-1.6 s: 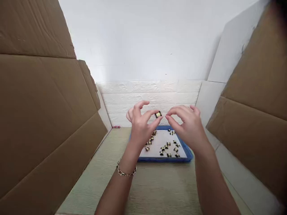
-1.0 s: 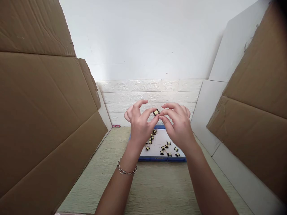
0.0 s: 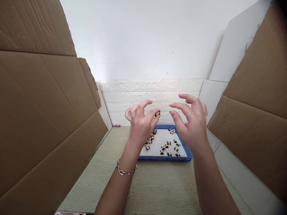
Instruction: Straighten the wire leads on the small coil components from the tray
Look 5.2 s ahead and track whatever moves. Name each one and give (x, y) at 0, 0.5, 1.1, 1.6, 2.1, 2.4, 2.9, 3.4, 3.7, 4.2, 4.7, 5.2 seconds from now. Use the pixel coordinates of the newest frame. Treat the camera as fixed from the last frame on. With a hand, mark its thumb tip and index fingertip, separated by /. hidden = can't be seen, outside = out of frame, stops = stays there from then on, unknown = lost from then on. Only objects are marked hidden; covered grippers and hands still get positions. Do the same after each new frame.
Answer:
small black and yellow coil with wire leads: (157, 113) (160, 115) (161, 116) (161, 116) (162, 117) (162, 117) (161, 117) (162, 117) (163, 117) (163, 117) (163, 120) (164, 123)
left hand: (158, 115)/(158, 112) (160, 116)/(160, 114) (160, 117)/(160, 115) (161, 118)/(161, 115) (161, 117)/(161, 115) (162, 117)/(162, 116) (162, 118)/(161, 115) (161, 116)/(161, 115) (162, 116)/(162, 115) (162, 117)/(162, 116) (164, 122)/(164, 117) (165, 126)/(166, 122)
right hand: (172, 112)/(169, 108) (165, 114)/(164, 117) (166, 116)/(164, 118) (166, 116)/(166, 118) (166, 117)/(166, 119) (166, 118)/(167, 120) (168, 117)/(169, 120) (168, 117)/(166, 116) (168, 117)/(166, 120) (168, 117)/(165, 120) (169, 120)/(167, 123) (171, 124)/(167, 127)

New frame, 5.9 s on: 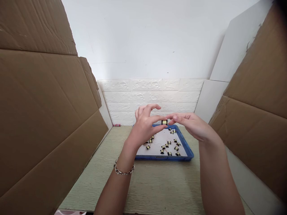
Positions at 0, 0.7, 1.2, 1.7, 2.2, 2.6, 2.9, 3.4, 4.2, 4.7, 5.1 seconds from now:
small black and yellow coil with wire leads: (164, 122) (165, 122) (167, 123) (171, 125) (172, 126) (172, 126) (172, 127) (175, 130) (175, 133) (175, 134) (172, 133)
left hand: (166, 125)/(166, 121) (168, 126)/(168, 121) (171, 129)/(170, 121) (174, 129)/(174, 122) (175, 130)/(175, 124) (176, 132)/(175, 125) (175, 132)/(175, 125) (176, 132)/(178, 129) (176, 134)/(179, 132) (173, 133)/(179, 132) (170, 133)/(175, 132)
right hand: (172, 117)/(169, 125) (170, 122)/(169, 125) (173, 122)/(172, 126) (176, 122)/(178, 127) (180, 123)/(185, 129) (182, 124)/(185, 129) (180, 124)/(184, 129) (181, 124)/(185, 130) (181, 126)/(184, 130) (181, 127)/(185, 132) (182, 125)/(186, 129)

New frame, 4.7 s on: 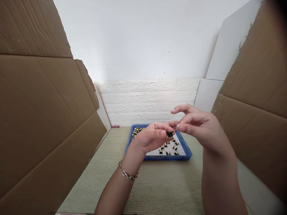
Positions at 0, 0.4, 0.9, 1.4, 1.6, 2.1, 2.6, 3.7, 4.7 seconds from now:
small black and yellow coil with wire leads: (170, 134) (168, 133) (161, 125) (161, 123) (161, 123) (159, 121) (158, 120) (160, 129) (161, 126)
left hand: (167, 134)/(173, 132) (165, 134)/(171, 132) (158, 126)/(164, 124) (159, 123)/(164, 120) (159, 123)/(164, 121) (155, 119)/(161, 120) (153, 118)/(157, 122) (156, 127)/(163, 127) (156, 124)/(163, 124)
right hand: (175, 127)/(179, 131) (177, 125)/(180, 129) (178, 120)/(179, 125) (166, 119)/(164, 120) (165, 119)/(164, 120) (164, 120)/(164, 123) (162, 123)/(159, 126) (169, 126)/(166, 126) (166, 119)/(166, 123)

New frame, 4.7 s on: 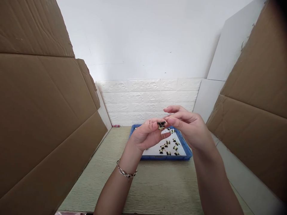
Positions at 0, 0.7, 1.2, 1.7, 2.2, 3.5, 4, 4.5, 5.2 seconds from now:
small black and yellow coil with wire leads: (161, 125) (161, 123) (163, 120) (161, 121) (160, 119) (164, 122) (166, 123) (166, 123) (162, 126)
left hand: (157, 123)/(164, 124) (157, 120)/(164, 122) (161, 118)/(166, 118) (159, 119)/(165, 119) (156, 115)/(159, 119) (163, 121)/(167, 119) (165, 123)/(170, 120) (164, 123)/(170, 120) (157, 122)/(167, 126)
right hand: (167, 119)/(167, 122) (168, 117)/(167, 122) (168, 114)/(167, 118) (174, 117)/(170, 116) (169, 116)/(166, 116) (181, 117)/(176, 114) (179, 121)/(168, 121) (180, 121)/(170, 121) (177, 119)/(171, 116)

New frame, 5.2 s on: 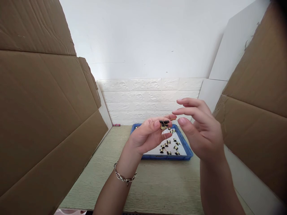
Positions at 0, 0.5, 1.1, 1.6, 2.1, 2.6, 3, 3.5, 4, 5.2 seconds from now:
small black and yellow coil with wire leads: (164, 125) (165, 125) (169, 130) (174, 136) (173, 133) (158, 113) (161, 117) (164, 119) (165, 121) (165, 123)
left hand: (159, 122)/(169, 125) (161, 122)/(168, 126) (164, 124)/(170, 131) (170, 132)/(175, 133) (170, 128)/(174, 131) (155, 110)/(159, 113) (157, 113)/(161, 116) (162, 117)/(166, 118) (163, 120)/(169, 120) (163, 122)/(169, 121)
right hand: (179, 119)/(173, 115) (172, 119)/(169, 123) (170, 120)/(169, 126) (172, 125)/(171, 130) (168, 117)/(166, 121) (174, 107)/(171, 106) (169, 118)/(166, 117) (170, 120)/(165, 120) (171, 124)/(165, 122) (171, 125)/(166, 123)

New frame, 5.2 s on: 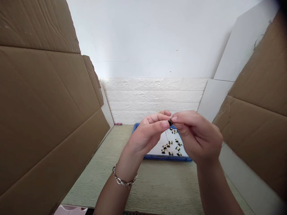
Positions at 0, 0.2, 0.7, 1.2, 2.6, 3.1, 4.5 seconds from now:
small black and yellow coil with wire leads: (170, 122) (171, 122) (171, 122) (171, 122) (170, 121) (171, 122) (166, 114)
left hand: (169, 122)/(175, 121) (169, 121)/(174, 121) (170, 121)/(175, 121) (171, 121)/(174, 121) (176, 124)/(173, 121) (176, 124)/(174, 124) (163, 118)/(164, 116)
right hand: (176, 125)/(172, 123) (176, 124)/(172, 123) (177, 125)/(172, 124) (177, 124)/(172, 123) (182, 118)/(177, 116) (175, 119)/(170, 119) (167, 115)/(165, 120)

